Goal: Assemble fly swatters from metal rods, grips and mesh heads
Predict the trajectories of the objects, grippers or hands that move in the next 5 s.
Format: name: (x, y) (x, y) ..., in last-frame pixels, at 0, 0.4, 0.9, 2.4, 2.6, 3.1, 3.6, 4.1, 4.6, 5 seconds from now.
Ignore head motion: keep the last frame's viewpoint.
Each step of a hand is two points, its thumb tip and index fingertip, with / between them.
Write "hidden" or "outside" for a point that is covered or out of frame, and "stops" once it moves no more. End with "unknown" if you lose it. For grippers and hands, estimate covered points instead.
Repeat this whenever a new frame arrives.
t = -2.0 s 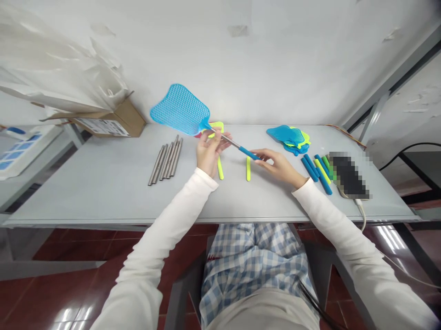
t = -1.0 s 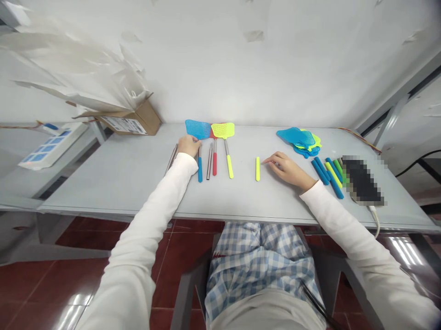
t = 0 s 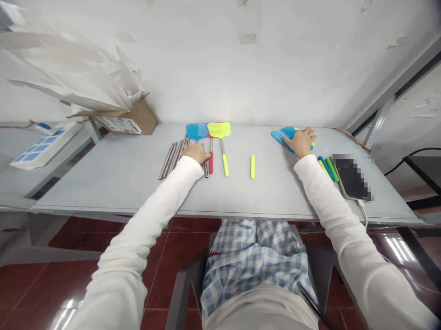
blue mesh head: (283, 135) (283, 135) (278, 128) (277, 126) (278, 126) (277, 126) (273, 130) (262, 118) (223, 98) (208, 101)
metal rod: (206, 163) (206, 149) (246, 142) (260, 167) (260, 167) (259, 167) (257, 170) (251, 162) (243, 145) (240, 145)
blue grip: (312, 170) (312, 170) (312, 170) (312, 170) (312, 170) (312, 170) (312, 170) (312, 170) (304, 167) (267, 166)
left hand: (209, 156)/(201, 156) (208, 153)/(203, 152) (254, 137)/(251, 136) (269, 157)/(273, 158) (269, 157)/(273, 158) (268, 154)/(274, 158) (267, 150)/(273, 157) (257, 138)/(263, 146) (235, 121)/(243, 126) (224, 116)/(235, 119)
right hand: (283, 137)/(296, 133) (285, 136)/(294, 130) (278, 132)/(282, 136) (277, 133)/(280, 134) (277, 133)/(281, 135) (275, 136)/(279, 135) (272, 140)/(278, 141) (304, 143)/(307, 144) (301, 169)/(300, 165) (268, 171)/(261, 163)

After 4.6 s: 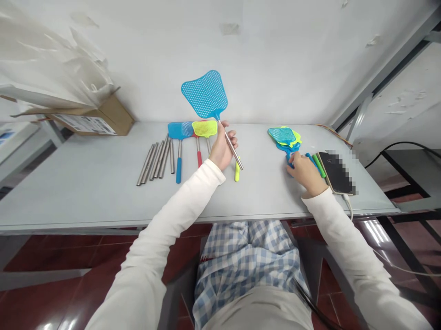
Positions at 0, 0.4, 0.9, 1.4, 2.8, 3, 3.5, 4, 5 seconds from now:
blue mesh head: (205, 94) (188, 98) (178, 103) (188, 98) hidden (182, 125) (176, 129) (170, 131) (170, 131)
metal rod: (231, 145) (226, 144) (223, 143) (229, 137) hidden (181, 151) (177, 149) stops
blue grip: (292, 165) (256, 166) (252, 166) (250, 155) hidden (181, 172) (179, 177) (175, 171) (175, 171)
yellow grip: (237, 171) (237, 171) (237, 171) (237, 171) (237, 171) (237, 171) (237, 171) (237, 171) (265, 147)
metal rod: hidden hidden hidden hidden hidden hidden hidden (159, 159) (234, 145)
left hand: (220, 119)/(230, 124) (209, 114)/(220, 117) (197, 117)/(211, 121) (216, 120)/(230, 133) unknown
right hand: (290, 166)/(289, 163) (257, 170)/(250, 162) (252, 170)/(244, 162) (248, 158)/(242, 151) (252, 167)/(246, 164) (252, 167)/(246, 166) (252, 168)/(246, 169) (254, 169)/(247, 170) (263, 150)/(259, 146)

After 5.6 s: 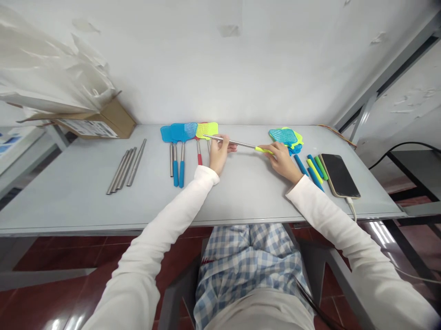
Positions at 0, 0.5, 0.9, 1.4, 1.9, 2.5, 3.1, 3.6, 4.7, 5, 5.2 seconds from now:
yellow grip: (264, 150) (265, 151) (259, 155) (250, 161) (235, 168) (237, 168) (240, 185) stops
metal rod: (232, 142) (233, 143) (233, 146) (230, 137) (241, 135) (248, 136) (258, 155) (259, 156) (256, 156) stops
yellow mesh head: hidden hidden hidden hidden (293, 133) (282, 136) (279, 122) (274, 124) stops
blue mesh head: (283, 136) (283, 136) (283, 136) (283, 136) (271, 140) (245, 149) stops
left hand: (230, 132)/(225, 138) (232, 135)/(226, 139) (246, 144)/(240, 147) (242, 141)/(239, 146) (241, 144)/(247, 145) (245, 148)/(247, 150) (259, 157)/(255, 169) (258, 160)/(257, 170) (255, 159)/(255, 168) stops
right hand: (264, 152)/(257, 148) (264, 151)/(259, 147) (257, 156)/(250, 151) (264, 149)/(261, 146) (271, 147)/(277, 140) (277, 140)/(292, 132) (280, 121)/(278, 123) (274, 123)/(271, 126) (274, 127)/(275, 126) (271, 129)/(272, 129) (268, 131)/(270, 130)

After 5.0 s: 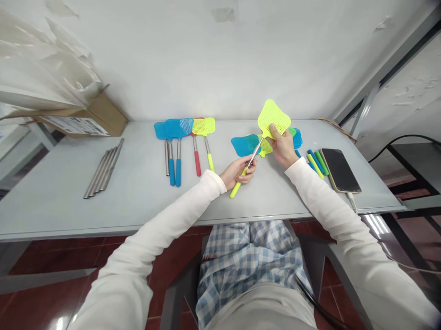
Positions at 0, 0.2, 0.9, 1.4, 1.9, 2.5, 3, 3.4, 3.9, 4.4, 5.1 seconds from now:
yellow grip: (238, 183) (238, 183) (235, 186) (235, 189) (235, 191) (234, 187) (227, 186) (226, 194) (211, 164) stops
metal rod: (256, 152) (255, 152) (255, 151) (253, 153) (252, 155) (251, 151) (244, 152) (235, 156) (208, 141) (206, 144) (207, 145)
yellow mesh head: (274, 119) (273, 119) (276, 115) (269, 120) (268, 121) (267, 116) (261, 115) (247, 116) (202, 114) (201, 125) (206, 125)
blue mesh head: (244, 145) (244, 145) (244, 145) (244, 145) (244, 145) (244, 145) (244, 145) (244, 145) (244, 145) (244, 145) (255, 149)
left hand: (254, 155)/(255, 165) (253, 154)/(255, 164) (252, 154)/(254, 162) (255, 154)/(254, 163) (256, 152)/(254, 164) (255, 149)/(255, 160) (245, 149)/(247, 156) (235, 150)/(239, 154) (208, 135)/(210, 140) (206, 139)/(206, 137) (120, 173)/(110, 173)
right hand: (271, 124)/(272, 124) (268, 125)/(270, 125) (272, 121)/(270, 123) (266, 126)/(266, 126) (262, 129)/(265, 129) (262, 130)/(260, 130) (260, 132)/(257, 137) (259, 129)/(248, 138) (259, 140)/(257, 144) (265, 136)/(262, 140) (253, 152)/(260, 147)

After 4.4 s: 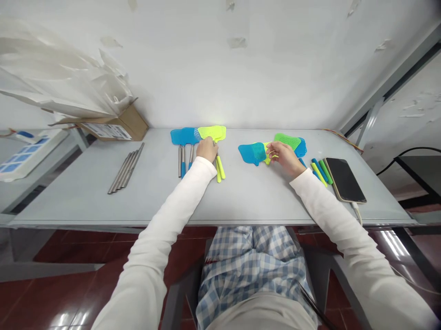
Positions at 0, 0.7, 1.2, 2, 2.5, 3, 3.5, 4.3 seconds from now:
blue mesh head: (252, 153) (259, 155) (264, 154) (263, 154) (279, 135) (285, 130) stops
metal rod: (134, 164) (136, 158) (142, 158) (252, 167) (258, 176) stops
left hand: (215, 145)/(215, 144) (138, 173)/(130, 173) (148, 168)/(137, 169) (256, 156)/(256, 159) (267, 166)/(269, 171) (265, 166)/(267, 170) stops
right hand: (270, 144)/(267, 148) (258, 159)/(265, 154) (261, 157)/(272, 147) (258, 162)/(270, 145) (277, 136)/(282, 137) (281, 132)/(285, 134) (280, 133)/(284, 133) (277, 134)/(281, 133)

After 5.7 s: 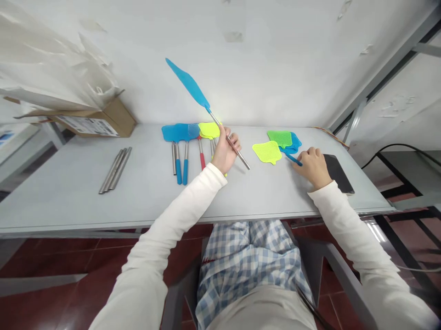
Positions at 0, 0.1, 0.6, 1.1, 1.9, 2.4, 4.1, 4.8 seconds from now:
blue mesh head: (187, 82) (178, 84) (162, 89) (171, 94) (212, 94) (172, 112) (188, 128) (188, 128)
metal rod: (229, 141) (227, 139) (220, 136) (222, 138) (203, 136) (179, 145) (189, 150) (189, 150)
blue grip: (293, 159) (297, 156) (260, 164) (255, 166) (194, 174) (185, 176) (189, 176) (189, 176)
metal rod: (121, 169) (121, 169) (121, 169) (121, 169) (121, 169) (121, 169) (156, 153) (256, 162)
left hand: (220, 117)/(228, 135) (214, 115)/(224, 131) (203, 117)/(218, 127) (211, 119)/(224, 133) (208, 131)/(206, 126) (180, 142)/(181, 143) (183, 134)/(184, 141) (259, 154)/(255, 156)
right hand: (294, 160)/(298, 160) (289, 158)/(291, 156) (258, 167)/(258, 164) (253, 167)/(253, 165) (256, 165)/(254, 165) (259, 165)/(256, 167) (285, 143)/(292, 141) (282, 140)/(297, 134)

